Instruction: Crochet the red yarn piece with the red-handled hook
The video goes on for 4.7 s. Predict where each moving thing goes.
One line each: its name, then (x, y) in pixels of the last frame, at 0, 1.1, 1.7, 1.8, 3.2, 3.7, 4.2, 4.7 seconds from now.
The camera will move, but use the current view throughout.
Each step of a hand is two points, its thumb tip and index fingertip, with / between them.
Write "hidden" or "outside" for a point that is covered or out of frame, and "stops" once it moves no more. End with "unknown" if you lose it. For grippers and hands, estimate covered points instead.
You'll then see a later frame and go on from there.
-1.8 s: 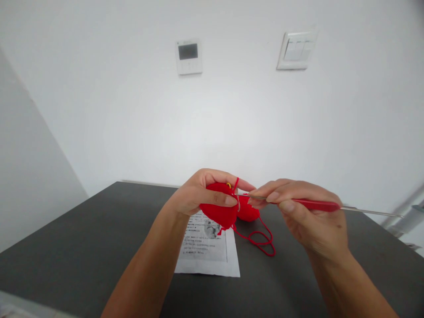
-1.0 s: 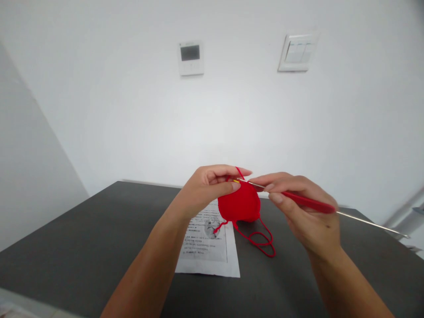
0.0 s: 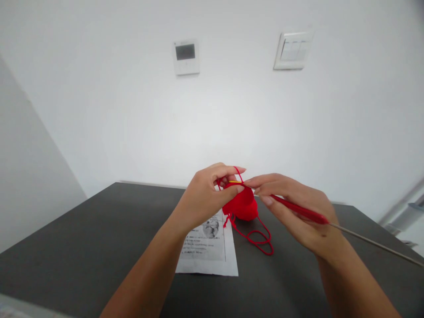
red crocheted piece: (238, 200) (235, 182) (238, 206) (239, 207) (232, 203) (237, 200) (240, 202) (215, 198)
red-handled crochet hook: (297, 208) (281, 198) (292, 186) (301, 195) (298, 212) (288, 211) (275, 210) (280, 213)
left hand: (240, 187)/(248, 173) (235, 176)/(239, 166) (238, 195)/(246, 181) (238, 195)/(246, 182) (241, 191)/(245, 167) (246, 188)/(248, 163) (249, 186)/(254, 166) (227, 186)/(238, 170)
right hand: (263, 201)/(252, 200) (258, 190)/(247, 185) (268, 184)/(264, 184) (266, 191)/(263, 192) (260, 203)/(252, 201) (257, 195)/(247, 191) (248, 194)/(240, 188) (249, 201)/(235, 197)

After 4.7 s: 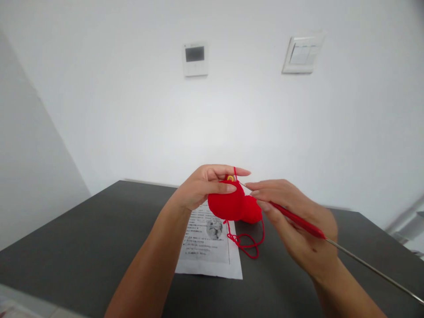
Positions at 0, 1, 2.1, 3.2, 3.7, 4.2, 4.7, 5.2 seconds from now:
red crocheted piece: (226, 201) (237, 208) (247, 210) (241, 218) (242, 219) (247, 214) (246, 219) (251, 222)
red-handled crochet hook: (296, 219) (305, 225) (305, 225) (317, 219) (313, 220) (305, 221) (324, 207) (324, 204)
left hand: (240, 189)/(249, 174) (246, 198)/(252, 183) (252, 198)/(259, 182) (246, 205)/(255, 199) (248, 206)/(254, 204) (251, 201)/(256, 192) (258, 204)/(262, 192) (259, 205)/(264, 189)
right hand: (262, 205)/(249, 201) (263, 209)/(254, 207) (266, 207)/(258, 204) (276, 216)/(268, 217) (272, 211)/(266, 217) (270, 209)/(259, 213) (287, 204)/(281, 204) (291, 201)/(286, 202)

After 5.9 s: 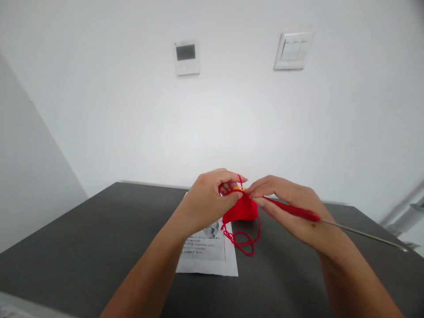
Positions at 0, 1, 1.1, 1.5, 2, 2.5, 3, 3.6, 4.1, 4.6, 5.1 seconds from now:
red crocheted piece: (239, 208) (238, 187) (234, 184) (231, 193) (237, 206) (230, 202) (238, 204) (235, 200) (224, 204) (213, 199) (204, 204)
red-handled crochet hook: (293, 210) (267, 200) (274, 197) (290, 188) (280, 208) (280, 205) (277, 211) (274, 210) (276, 205) (285, 206) (287, 213)
left hand: (239, 194)/(248, 183) (242, 176)/(242, 163) (236, 174)/(239, 165) (233, 183)/(239, 181) (237, 194)/(241, 187) (236, 187)/(244, 174) (245, 191)/(250, 162) (246, 187)/(251, 166) (239, 187)/(248, 170) (228, 186)/(238, 167) (221, 194)/(234, 181)
right hand: (257, 200)/(250, 204) (248, 185)/(243, 183) (251, 184)/(244, 185) (258, 182)/(255, 189) (249, 197)/(241, 196) (248, 197)/(239, 198) (249, 193)/(242, 192) (247, 189)/(240, 181) (244, 191)/(240, 193) (249, 191)/(242, 192) (247, 204)/(238, 208)

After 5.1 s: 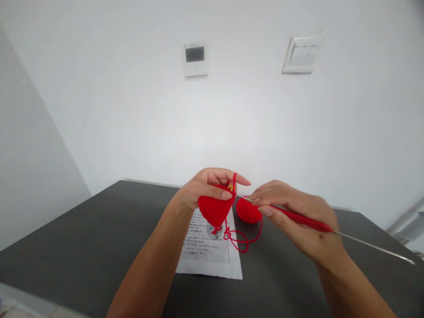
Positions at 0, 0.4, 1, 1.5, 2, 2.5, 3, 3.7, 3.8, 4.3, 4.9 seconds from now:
red crocheted piece: (216, 207) (219, 208) (233, 199) (230, 202) (228, 199) (225, 194) (236, 195) (243, 197) (244, 196) (247, 192) (238, 190)
red-handled crochet hook: (305, 220) (324, 234) (289, 192) (303, 198) (285, 193) (228, 208) (225, 211) stops
left hand: (233, 197)/(245, 185) (235, 197)/(250, 190) (245, 190)/(240, 187) (242, 188)/(235, 188) (233, 189)/(230, 193) (227, 184)/(225, 188) (240, 191)/(237, 185) (234, 173)/(236, 178) (230, 169)/(232, 172) (214, 162)/(212, 160) (242, 190)/(240, 196)
right hand: (260, 208)/(252, 212) (273, 221)/(260, 224) (269, 177)/(263, 182) (269, 180)/(264, 188) (278, 171)/(263, 193) (229, 212)/(229, 209) (244, 187)/(243, 197) (251, 183)/(249, 196) (252, 184)/(249, 194) (254, 182)/(251, 188) (259, 181)/(252, 180)

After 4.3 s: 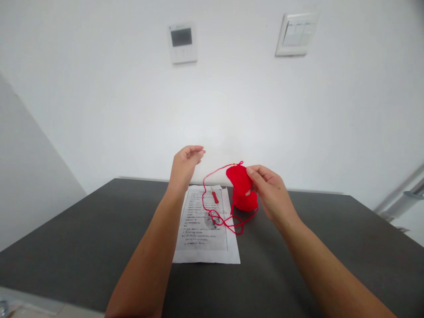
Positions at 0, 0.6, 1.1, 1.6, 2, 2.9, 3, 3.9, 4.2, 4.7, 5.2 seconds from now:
red crocheted piece: (240, 179) (231, 177) (229, 175) (231, 182) (235, 186) (235, 189) stops
left hand: (206, 151)/(204, 150) (234, 177)/(233, 183) (230, 174)/(230, 180) (240, 177)/(238, 180) (245, 179)/(241, 184) (246, 182)/(241, 184) (247, 183)/(242, 185) (246, 181)/(241, 184) (246, 183)/(239, 184) (247, 184)/(240, 185) (249, 185)/(242, 186)
right hand: (247, 169)/(244, 176) (252, 166)/(245, 167) (246, 172)/(243, 175) (246, 178)/(244, 175) (246, 182)/(247, 193) (246, 186)/(251, 197) (246, 187)/(252, 197) (248, 188)/(253, 199) stops

